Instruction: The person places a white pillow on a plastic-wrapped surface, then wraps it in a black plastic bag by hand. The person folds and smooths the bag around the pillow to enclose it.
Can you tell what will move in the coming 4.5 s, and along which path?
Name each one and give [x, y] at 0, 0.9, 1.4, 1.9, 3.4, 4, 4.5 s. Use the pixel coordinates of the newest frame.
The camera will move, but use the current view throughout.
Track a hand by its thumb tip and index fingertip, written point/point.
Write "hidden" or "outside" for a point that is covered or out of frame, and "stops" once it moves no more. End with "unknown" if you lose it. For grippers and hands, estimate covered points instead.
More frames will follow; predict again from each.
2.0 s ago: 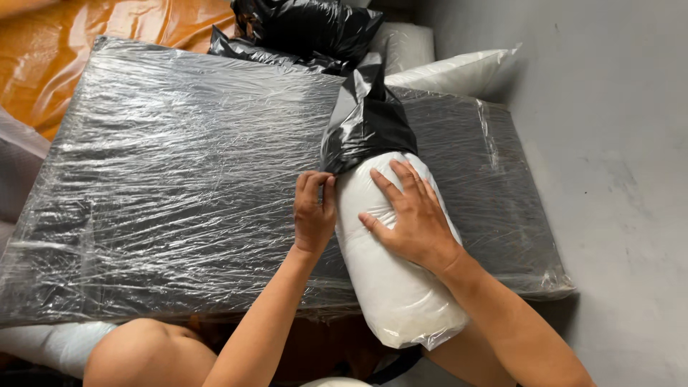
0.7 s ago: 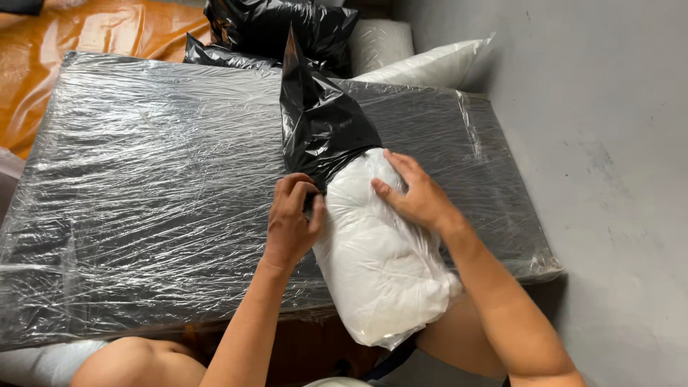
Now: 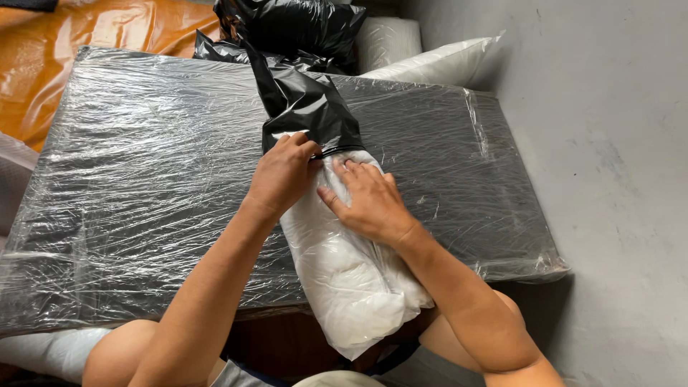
white pillow in clear plastic: [346, 253] [328, 256] [320, 225] [311, 229] [288, 248] [299, 245] [372, 225]
black plastic bag: [306, 110] [266, 114] [276, 94] [265, 93] [249, 113] [272, 114] [338, 102]
left hand: [319, 163]/[318, 156] [309, 187]/[270, 192] [303, 138]/[294, 131] [287, 157]/[276, 146] [269, 188]/[224, 170] [285, 184]/[243, 170] [387, 206]/[344, 165]
right hand: [317, 191]/[333, 163] [328, 170]/[327, 167] [310, 161]/[339, 142] [318, 145]/[318, 133] [319, 188]/[318, 156] [327, 182]/[329, 173] [379, 163]/[381, 141]

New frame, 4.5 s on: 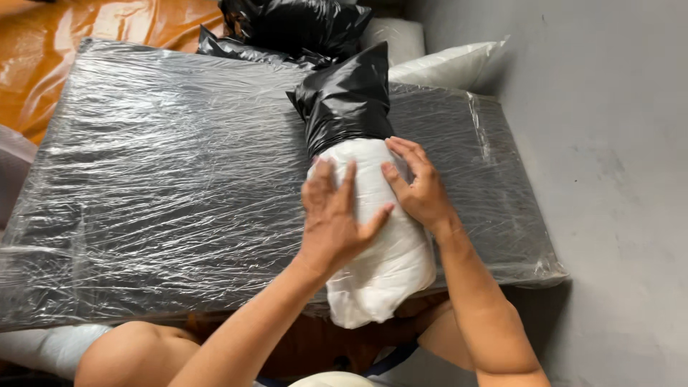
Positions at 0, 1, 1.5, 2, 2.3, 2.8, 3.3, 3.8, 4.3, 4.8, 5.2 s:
white pillow in clear plastic: [376, 228] [375, 226] [377, 228] [376, 232] [380, 229] [384, 227] [393, 225] [427, 221] [434, 230] [428, 225] [403, 229]
black plastic bag: [346, 102] [351, 108] [351, 108] [354, 108] [350, 104] [351, 105] [370, 106] [404, 104] [404, 116] [384, 110] [366, 106]
left hand: [393, 210]/[350, 166] [404, 205]/[378, 167] [407, 201]/[382, 167] [405, 201]/[381, 166] [415, 204]/[391, 166] [420, 207]/[401, 155] [345, 165]/[340, 155] [376, 158]/[378, 156] [383, 189]/[388, 190] [379, 179]/[377, 171] [365, 166]/[365, 158]
right hand: [384, 165]/[387, 143] [393, 152]/[392, 142] [405, 143]/[406, 141] [401, 164]/[402, 160] [375, 154]/[371, 145] [396, 163]/[402, 142] [364, 202]/[374, 167] [403, 195]/[409, 157] [404, 190]/[413, 168] [414, 198]/[445, 155] [403, 194]/[411, 161]

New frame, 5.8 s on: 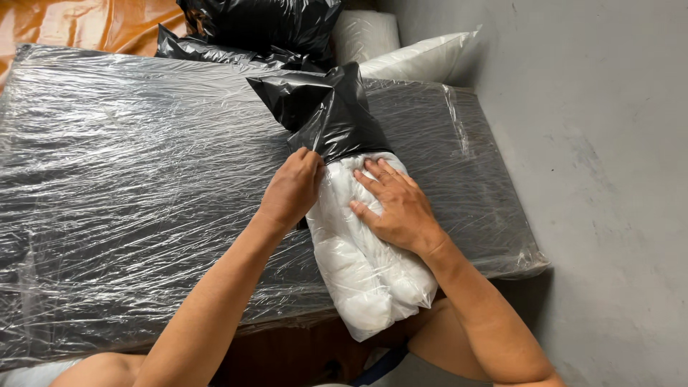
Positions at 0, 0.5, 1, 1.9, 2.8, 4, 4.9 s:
white pillow in clear plastic: [368, 242] [354, 240] [349, 245] [324, 249] [319, 255] [324, 258] [332, 246]
black plastic bag: [328, 111] [320, 114] [308, 106] [285, 115] [283, 116] [288, 122] [293, 114]
left hand: [321, 168]/[318, 168] [314, 169]/[311, 177] [343, 173]/[335, 131] [334, 224]/[301, 181] [356, 235]/[331, 187] [365, 234]/[333, 195] [286, 177]/[267, 169]
right hand: [351, 208]/[352, 174] [329, 210]/[338, 173] [350, 195]/[368, 163] [350, 167]/[353, 155] [351, 190]/[352, 173] [356, 189]/[358, 189] [337, 178]/[351, 142]

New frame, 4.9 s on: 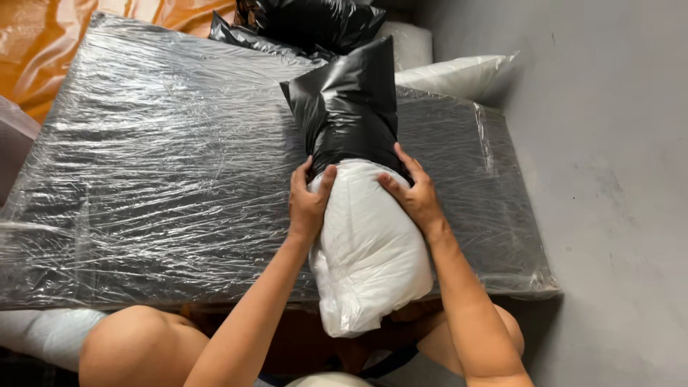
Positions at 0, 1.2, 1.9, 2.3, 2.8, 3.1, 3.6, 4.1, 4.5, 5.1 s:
white pillow in clear plastic: [365, 239] [362, 220] [368, 221] [366, 220] [363, 226] [362, 230] [359, 227] [361, 231] [374, 223] [403, 227]
black plastic bag: [347, 110] [327, 89] [309, 98] [310, 93] [312, 95] [311, 97] [305, 99] [315, 103] [333, 100] [378, 101]
left hand: [332, 168]/[312, 159] [354, 162]/[301, 139] [335, 163]/[323, 177] [340, 165]/[327, 154] [332, 166]/[335, 162] [340, 176]/[335, 165] [341, 174]/[331, 160] [341, 178]/[329, 173] [305, 172]/[304, 157] [356, 173]/[354, 154]
right hand: [381, 174]/[395, 143] [416, 163]/[407, 153] [378, 156]/[378, 145] [379, 154]/[371, 132] [354, 173]/[346, 164] [354, 169]/[347, 161] [349, 145]/[355, 141] [352, 171]/[353, 147] [383, 168]/[385, 151] [430, 199]/[432, 180]

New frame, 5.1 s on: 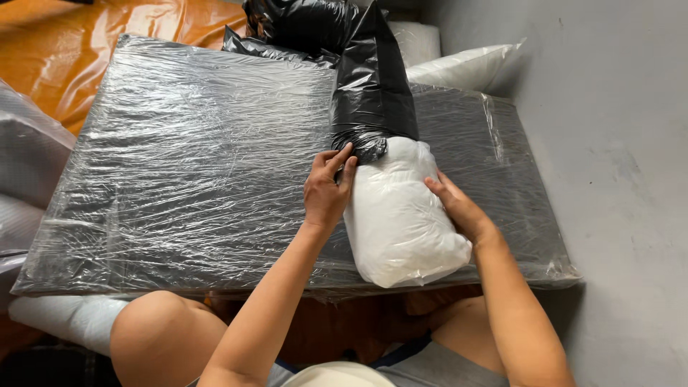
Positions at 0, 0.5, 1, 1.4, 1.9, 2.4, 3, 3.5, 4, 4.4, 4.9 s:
white pillow in clear plastic: [403, 212] [402, 208] [400, 207] [407, 211] [394, 211] [399, 215] [389, 204] [377, 201] [387, 206] stops
black plastic bag: [372, 91] [379, 93] [381, 90] [371, 101] [365, 96] [362, 106] [362, 101] [353, 106] [361, 112] [361, 113] [352, 113]
left hand: [354, 161]/[352, 144] [350, 162]/[355, 164] [365, 147]/[360, 152] [371, 183]/[367, 184] [362, 159]/[364, 165] [365, 185]/[373, 179] [370, 173]/[346, 144] [343, 171]/[336, 154] [353, 194]/[326, 160] [361, 192]/[340, 170] [363, 199]/[342, 163]
right hand: [427, 182]/[431, 166] [372, 232]/[402, 164] [369, 229]/[400, 165] [368, 227]/[392, 167] [362, 209]/[393, 150] [366, 198]/[394, 154] [416, 170]/[410, 164] [358, 233]/[388, 167] [398, 210]/[425, 160] [398, 206]/[426, 160] [403, 185]/[414, 145]

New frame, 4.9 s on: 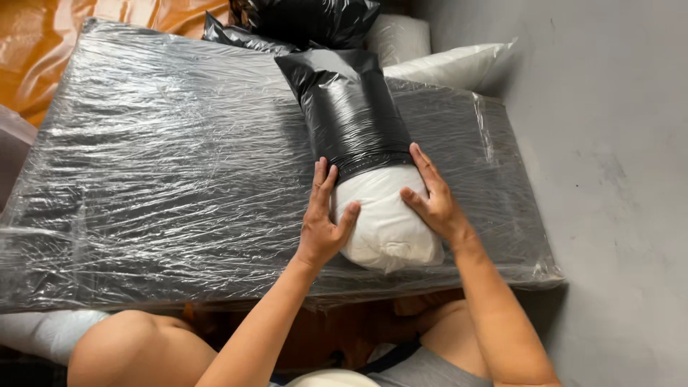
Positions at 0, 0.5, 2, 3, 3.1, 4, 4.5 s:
white pillow in clear plastic: [383, 213] [369, 226] [333, 214] [323, 226] [326, 225] [320, 229] [318, 231]
black plastic bag: [346, 113] [347, 110] [289, 92] [289, 90] [292, 87] [282, 105] [283, 109]
left hand: [357, 204]/[335, 166] [330, 208]/[324, 184] [319, 207]/[287, 143] [306, 200]/[280, 163] [310, 204]/[288, 167] [310, 205]/[286, 176] [309, 203]/[288, 181]
right hand: [400, 190]/[410, 147] [381, 191]/[398, 167] [361, 153]/[357, 130] [356, 144]/[342, 132] [354, 85]/[352, 85] [283, 66]/[302, 95] [294, 94]/[290, 83]

